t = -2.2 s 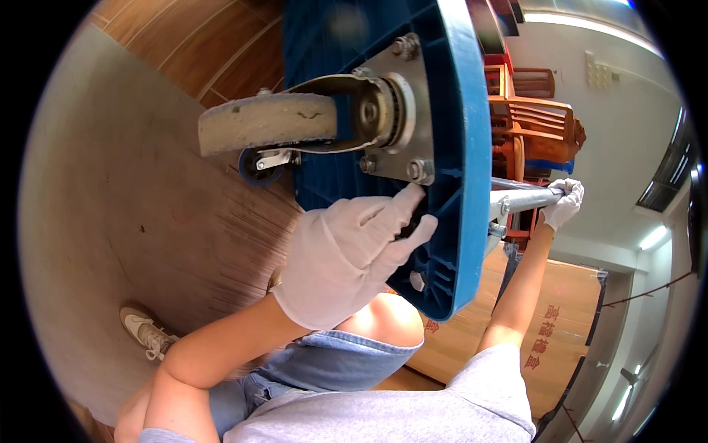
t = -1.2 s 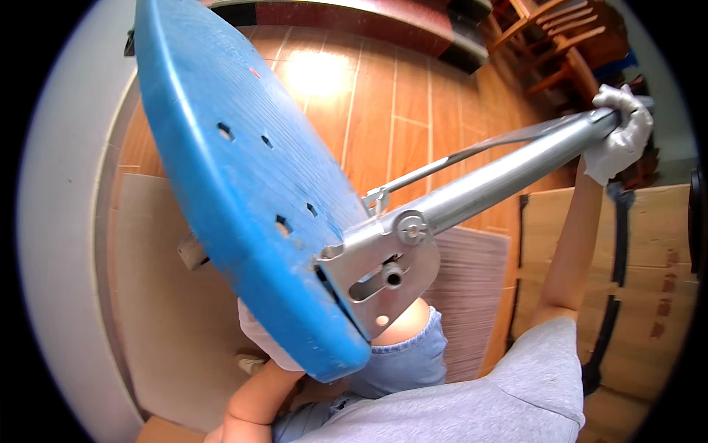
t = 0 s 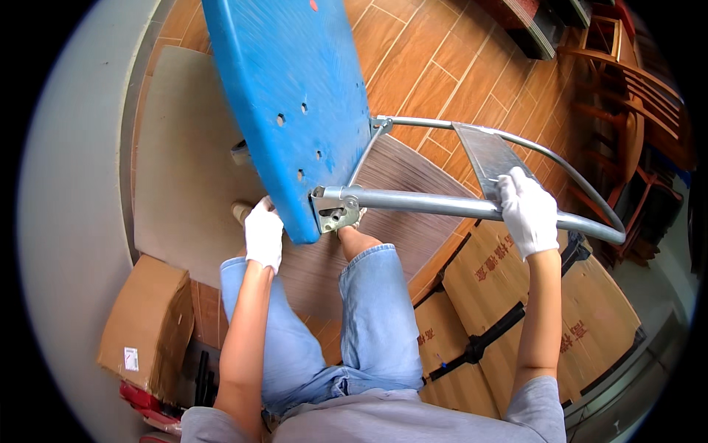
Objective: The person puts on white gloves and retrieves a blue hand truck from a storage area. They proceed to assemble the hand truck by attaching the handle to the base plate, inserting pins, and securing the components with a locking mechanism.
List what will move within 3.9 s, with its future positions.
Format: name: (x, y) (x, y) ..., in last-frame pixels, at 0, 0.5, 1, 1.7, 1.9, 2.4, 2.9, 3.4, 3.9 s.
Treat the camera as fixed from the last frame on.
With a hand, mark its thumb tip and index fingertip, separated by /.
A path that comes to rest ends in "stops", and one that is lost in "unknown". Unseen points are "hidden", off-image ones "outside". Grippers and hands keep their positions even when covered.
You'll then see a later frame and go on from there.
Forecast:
blue hand truck with metal handle: (310, 116) (311, 130) (307, 135) (307, 142) (309, 150) (315, 152) (325, 148) (324, 149) (314, 144)
left hand: (282, 205)/(288, 199) (272, 210)/(290, 219) (276, 216)/(289, 226) (272, 218)/(282, 240) (292, 222)/(299, 229) (304, 204)/(309, 216) (304, 192)/(314, 216) (302, 197)/(311, 208) (291, 193)/(295, 205)
right hand: (506, 179)/(510, 188) (432, 195)/(437, 196) (401, 200)/(413, 205) (411, 205)/(418, 204) (424, 207)/(426, 206) (422, 202)/(427, 200) (427, 194)/(430, 195) (424, 195)/(426, 196) (411, 182)/(424, 184)

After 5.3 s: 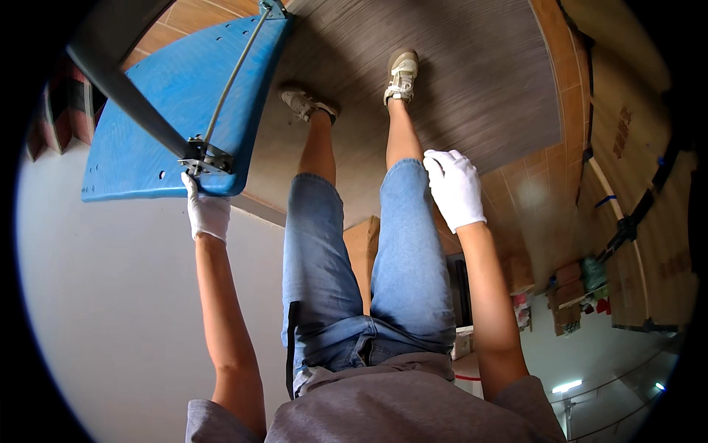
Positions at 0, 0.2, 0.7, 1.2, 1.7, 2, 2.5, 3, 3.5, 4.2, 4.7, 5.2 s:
blue hand truck with metal handle: (183, 116) (175, 124) (187, 135) (176, 138) (198, 130) (197, 133) (205, 136) (209, 135) (192, 144) (215, 128) (195, 153) (172, 147)
left hand: (184, 174)/(204, 159) (187, 175)/(208, 155) (208, 170)/(239, 167) (218, 171)/(250, 168) (231, 177)/(254, 172) (228, 177)/(250, 173) (248, 169)/(252, 158) (254, 172)/(258, 166) (216, 191)/(247, 175) (233, 175)/(245, 157) (219, 162)/(239, 141) (232, 167)/(249, 144)
right hand: (430, 159)/(431, 156) (420, 157)/(420, 153) (222, 159)/(228, 133) (127, 70)/(129, 55) (181, 85)/(188, 58) (179, 94)/(184, 68) (166, 82)/(168, 62) (171, 76)/(175, 69) (170, 106)/(169, 92) (185, 170)/(190, 172) (162, 152)/(168, 146) (159, 152)/(166, 142)

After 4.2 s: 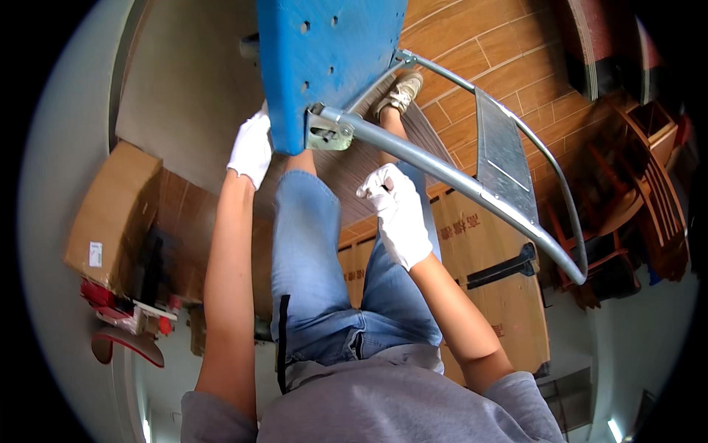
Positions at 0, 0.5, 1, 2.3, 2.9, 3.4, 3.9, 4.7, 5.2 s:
blue hand truck with metal handle: (321, 66) (313, 72) (326, 30) (327, 27) (327, 69) (315, 82) stops
left hand: (267, 105)/(281, 101) (292, 97)/(307, 104) (277, 100)/(300, 108) (303, 135)/(310, 132) (288, 133)/(288, 125) (281, 138)/(281, 133) (277, 139)/(278, 134) (287, 133)/(286, 129) (285, 136)/(283, 130)
right hand: (370, 183)/(368, 189) (377, 119)/(376, 118) (374, 101)/(376, 102) (360, 146)/(354, 160) (331, 148)/(337, 148) (330, 155)/(320, 143) (316, 148)/(316, 142) (325, 140)/(317, 144) (322, 141)/(321, 149)

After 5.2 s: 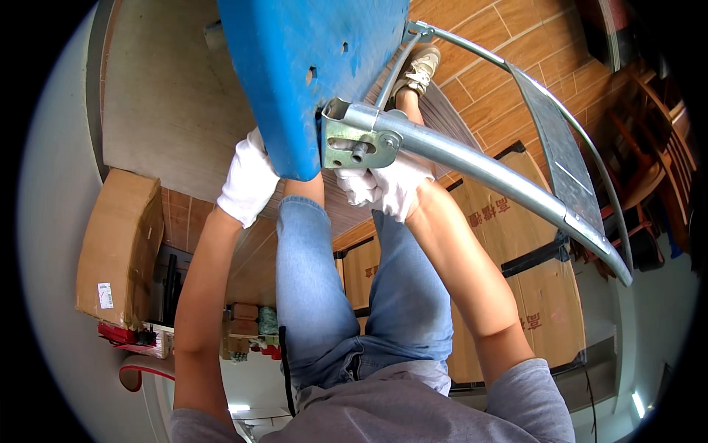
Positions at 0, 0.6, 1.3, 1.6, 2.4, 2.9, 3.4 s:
blue hand truck with metal handle: (321, 72) (318, 70) (319, 63) (317, 55) (312, 44) stops
left hand: (290, 144)/(287, 135) (287, 151)/(289, 138) (279, 151)/(281, 144) (277, 152)/(278, 146) (275, 153)/(275, 147) (274, 151)/(274, 147) (275, 145)/(277, 139)
right hand: (341, 145)/(342, 157) (346, 150)/(348, 161) (341, 148)/(336, 164) (333, 144)/(337, 164) (335, 140)/(342, 164) (333, 145)/(347, 172) (331, 144)/(338, 165)

